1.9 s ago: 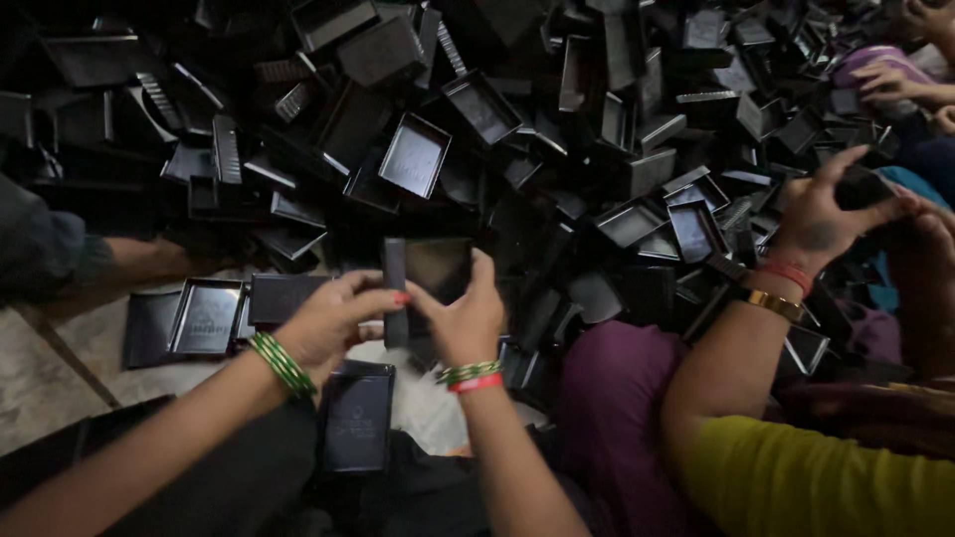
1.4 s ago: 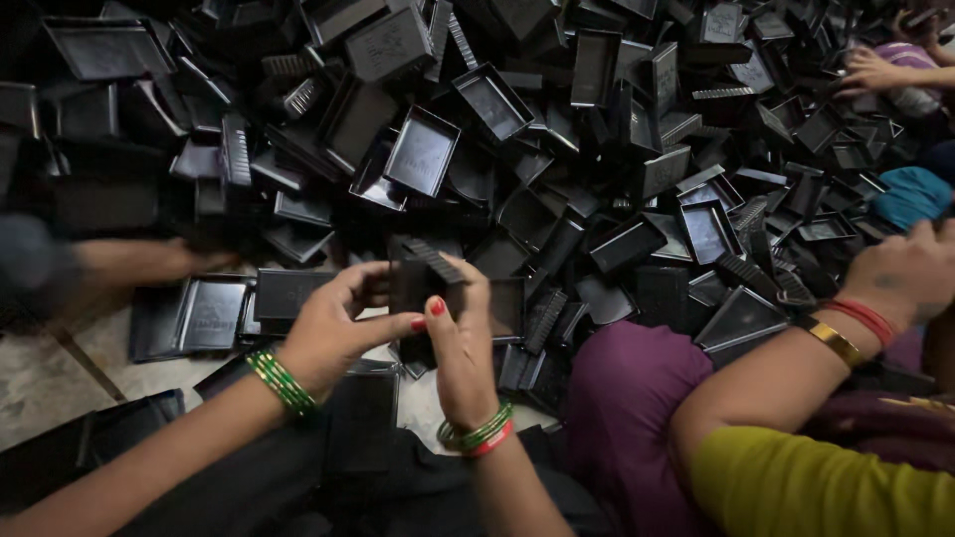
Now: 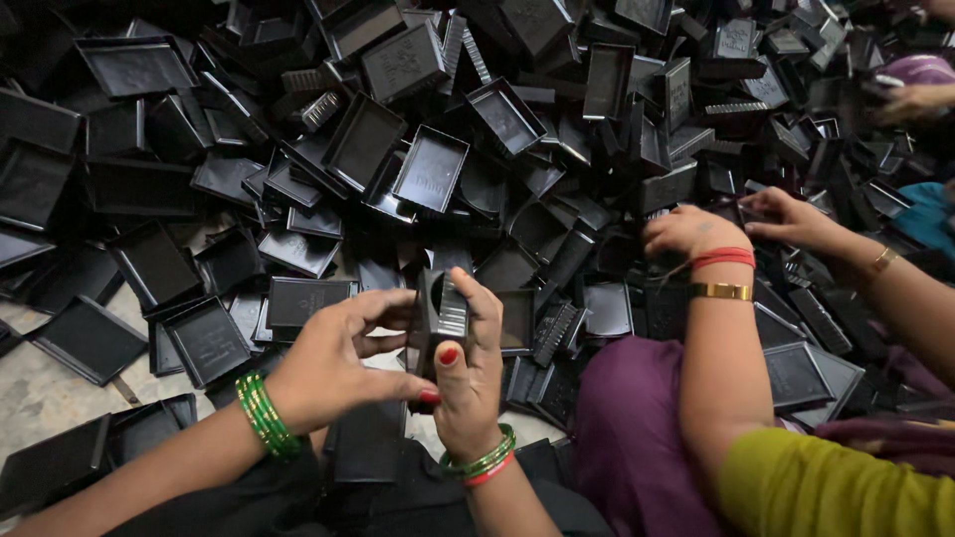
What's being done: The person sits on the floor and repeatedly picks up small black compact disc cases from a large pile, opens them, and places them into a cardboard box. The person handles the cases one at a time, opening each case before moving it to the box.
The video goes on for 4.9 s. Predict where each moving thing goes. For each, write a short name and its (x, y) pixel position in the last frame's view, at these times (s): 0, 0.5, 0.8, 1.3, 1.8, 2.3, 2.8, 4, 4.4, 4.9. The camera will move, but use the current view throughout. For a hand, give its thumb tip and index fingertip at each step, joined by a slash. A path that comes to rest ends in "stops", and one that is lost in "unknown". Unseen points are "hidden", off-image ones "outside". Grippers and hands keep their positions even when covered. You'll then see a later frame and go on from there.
black plastic case lid: (424, 337) (419, 353) (416, 363) (397, 361) (368, 442) (354, 437) (354, 437) (354, 437) hidden hidden
black ribbed case base: (449, 321) (440, 339) (435, 347) (415, 358) hidden hidden hidden hidden hidden hidden
black plastic case lid: (309, 301) (309, 301) (309, 301) (309, 301) (309, 301) (319, 300) (391, 276) (396, 311) (373, 429) (342, 429)
black ribbed case base: (515, 319) (515, 319) (515, 319) (515, 319) (515, 319) (502, 313) (422, 276) (405, 313) hidden hidden
black plastic case lid: hidden hidden hidden hidden hidden hidden (295, 313) (295, 313) (295, 313) (314, 310)
left hand: (416, 389)/(417, 299) (414, 417)/(423, 306) (414, 432)/(430, 325) (412, 399)/(406, 309) (378, 440)/(336, 412) (299, 343)/(322, 268) (415, 317)/(388, 260) (409, 312)/(376, 295) (383, 389)/(349, 411) (316, 297)/(300, 259)
right hand: (449, 348)/(459, 274) (431, 373)/(434, 287) (426, 382)/(422, 297) (424, 343)/(409, 287) (392, 428)/(419, 450) (492, 321)/(547, 289) (441, 262)/(449, 233) (430, 320)/(428, 262) (396, 418)/(394, 389) (444, 319)/(461, 282)

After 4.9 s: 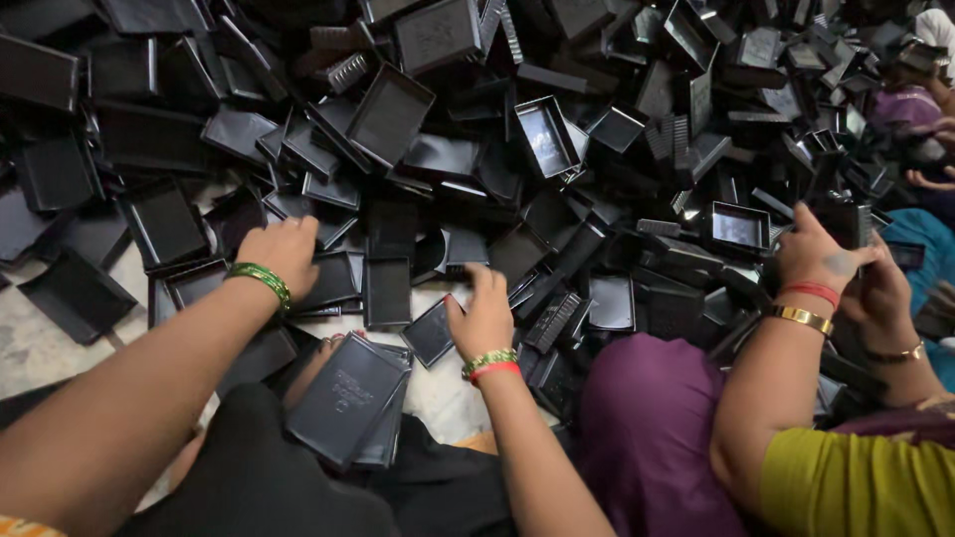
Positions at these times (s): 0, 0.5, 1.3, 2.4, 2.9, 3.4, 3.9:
closed black plastic case: (380, 425) (380, 425) (380, 425) hidden (369, 400) (354, 410) (371, 417)
black plastic case lid: (321, 280) (315, 279) (390, 257) (352, 373) (321, 375) (360, 367) (385, 376)
black ribbed case base: (455, 251) (456, 249) (431, 271) (372, 386) hidden hidden hidden
left hand: (322, 267)/(308, 227) (311, 313)/(293, 257) (405, 262)/(413, 238) (370, 329)/(319, 333) (340, 359)/(329, 369) (356, 355)/(373, 367) (387, 363)/(397, 346)
right hand: (448, 299)/(468, 265) (439, 261)/(470, 237) (424, 303)/(439, 238) (363, 393)/(363, 393) (413, 351)/(389, 360) (412, 326)/(368, 333) (420, 338)/(375, 336)

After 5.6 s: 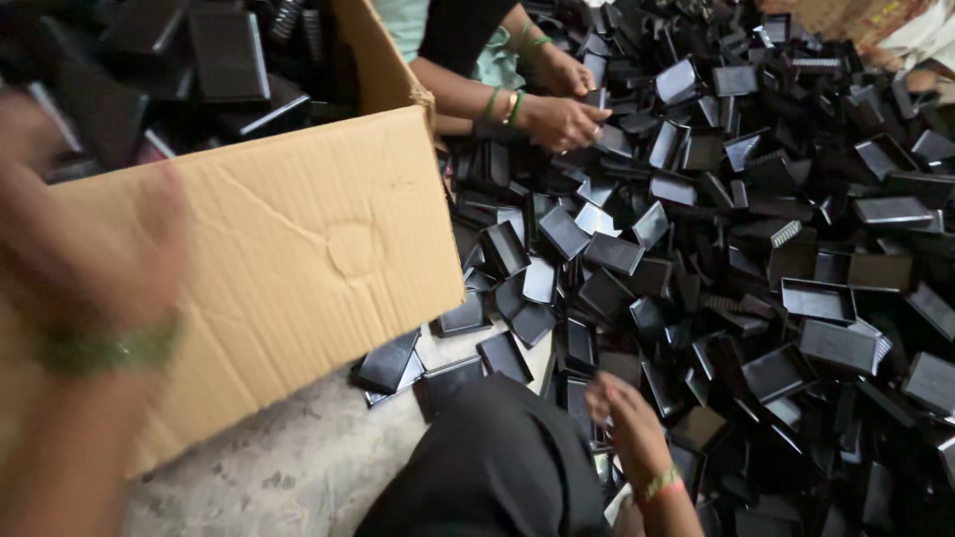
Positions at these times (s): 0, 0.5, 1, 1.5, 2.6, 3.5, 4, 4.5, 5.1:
closed black plastic case: (452, 388) (460, 366) (561, 328) hidden hidden hidden hidden hidden hidden
large cardboard box: (239, 239) (239, 239) (239, 239) (250, 193) (260, 136) (373, 223) stops
right hand: (605, 385)/(594, 370) (623, 460)/(622, 446) (619, 441)/(622, 426) (554, 418)/(547, 390) (628, 385)/(632, 362) outside unknown

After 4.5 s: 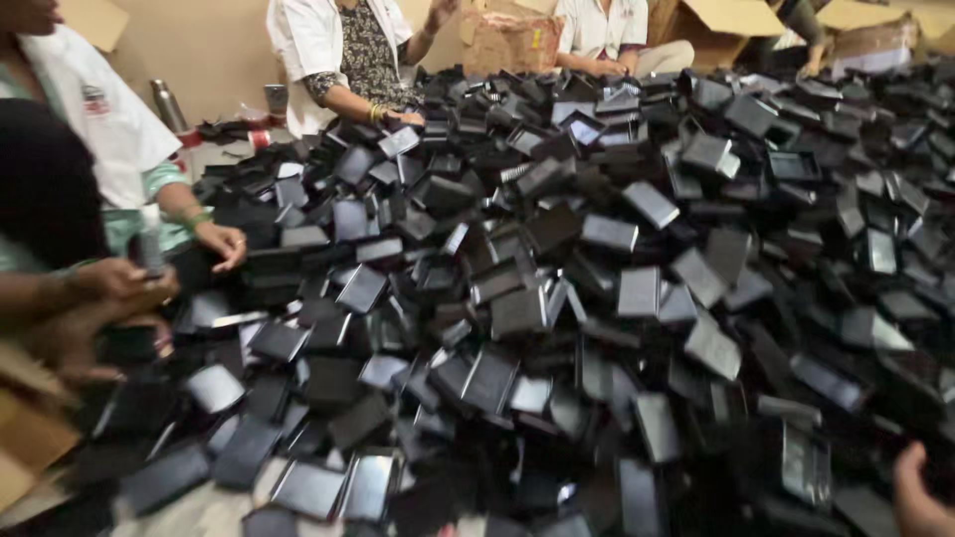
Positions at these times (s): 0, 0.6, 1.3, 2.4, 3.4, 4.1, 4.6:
black ribbed case base: hidden hidden (426, 511) outside outside hidden hidden
left hand: outside/(450, 536) outside outside/(360, 531) outside outside outside outside
right hand: outside outside (430, 529)/(436, 481) outside outside outside outside

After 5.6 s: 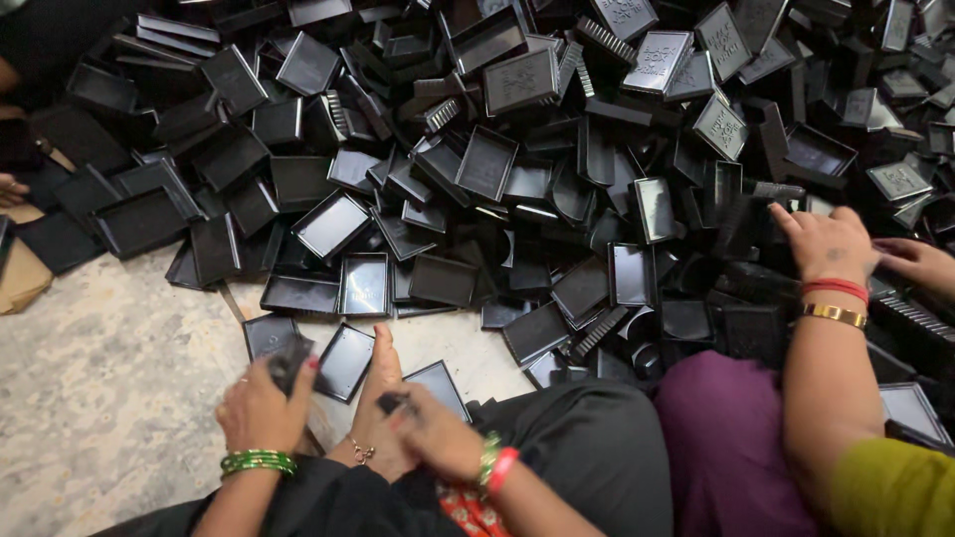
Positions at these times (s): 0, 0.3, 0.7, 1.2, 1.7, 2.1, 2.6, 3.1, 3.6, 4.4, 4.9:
black plastic case lid: (288, 362) (306, 321) (414, 357) (414, 354) (417, 381) (439, 403) (443, 386) stops
black ribbed case base: (397, 406) (471, 363) (430, 348) (432, 349) hidden hidden hidden hidden hidden hidden hidden
black plastic case lid: (364, 285) (364, 285) (364, 285) (364, 285) (364, 285) (364, 285) (360, 285) (334, 352) (335, 378) (340, 369) (344, 361)
black ribbed case base: (442, 280) (442, 280) (442, 280) (442, 280) (442, 280) (442, 280) (436, 280) (376, 357) (366, 369) (362, 373) (365, 365)
left hand: (317, 365)/(272, 363) (335, 328)/(296, 321) (422, 372)/(410, 342) (420, 367)/(406, 343) (405, 357)/(388, 332) (413, 351)/(367, 326) (378, 315)/(326, 296) (349, 370)/(320, 325) (333, 352)/(337, 324) (320, 355)/(338, 325) (326, 356)/(344, 328)
right hand: (398, 423)/(385, 397) (502, 326)/(450, 338) (444, 341)/(425, 319) (449, 343)/(432, 319) (457, 343)/(420, 354) (447, 385)/(461, 391) (433, 288)/(442, 238) (374, 355)/(379, 335) (366, 372)/(367, 317) (352, 383)/(360, 313) (352, 374)/(352, 316)

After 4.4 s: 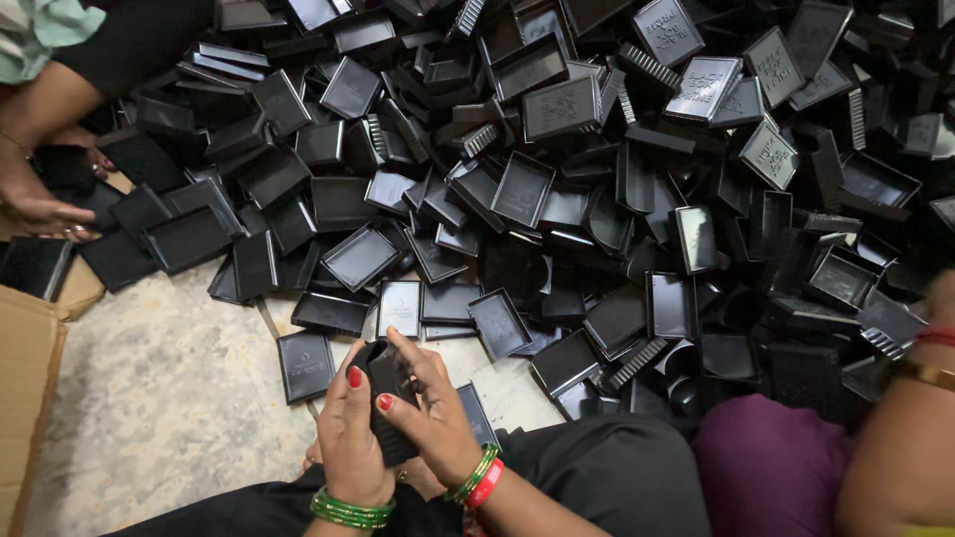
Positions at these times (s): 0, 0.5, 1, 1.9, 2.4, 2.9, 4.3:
black plastic case lid: (373, 400) (377, 392) (450, 425) (476, 432) (476, 432) (476, 432) hidden
black plastic case lid: hidden hidden hidden (351, 374) (342, 384) (373, 384) (473, 441)
black ribbed case base: (498, 324) (498, 324) (498, 324) (479, 321) (417, 401) (416, 378) hidden
left hand: (350, 377)/(368, 346) (357, 378)/(375, 348) (426, 406)/(420, 407) (360, 389)/(343, 366) (379, 384)/(346, 361) (358, 371)/(378, 354) (409, 373)/(379, 354)
right hand: (382, 409)/(392, 336) (382, 398)/(384, 338) (447, 378)/(464, 376) (467, 325)/(491, 314) (406, 395)/(424, 373) (406, 376)/(420, 334) (478, 402)/(508, 400)

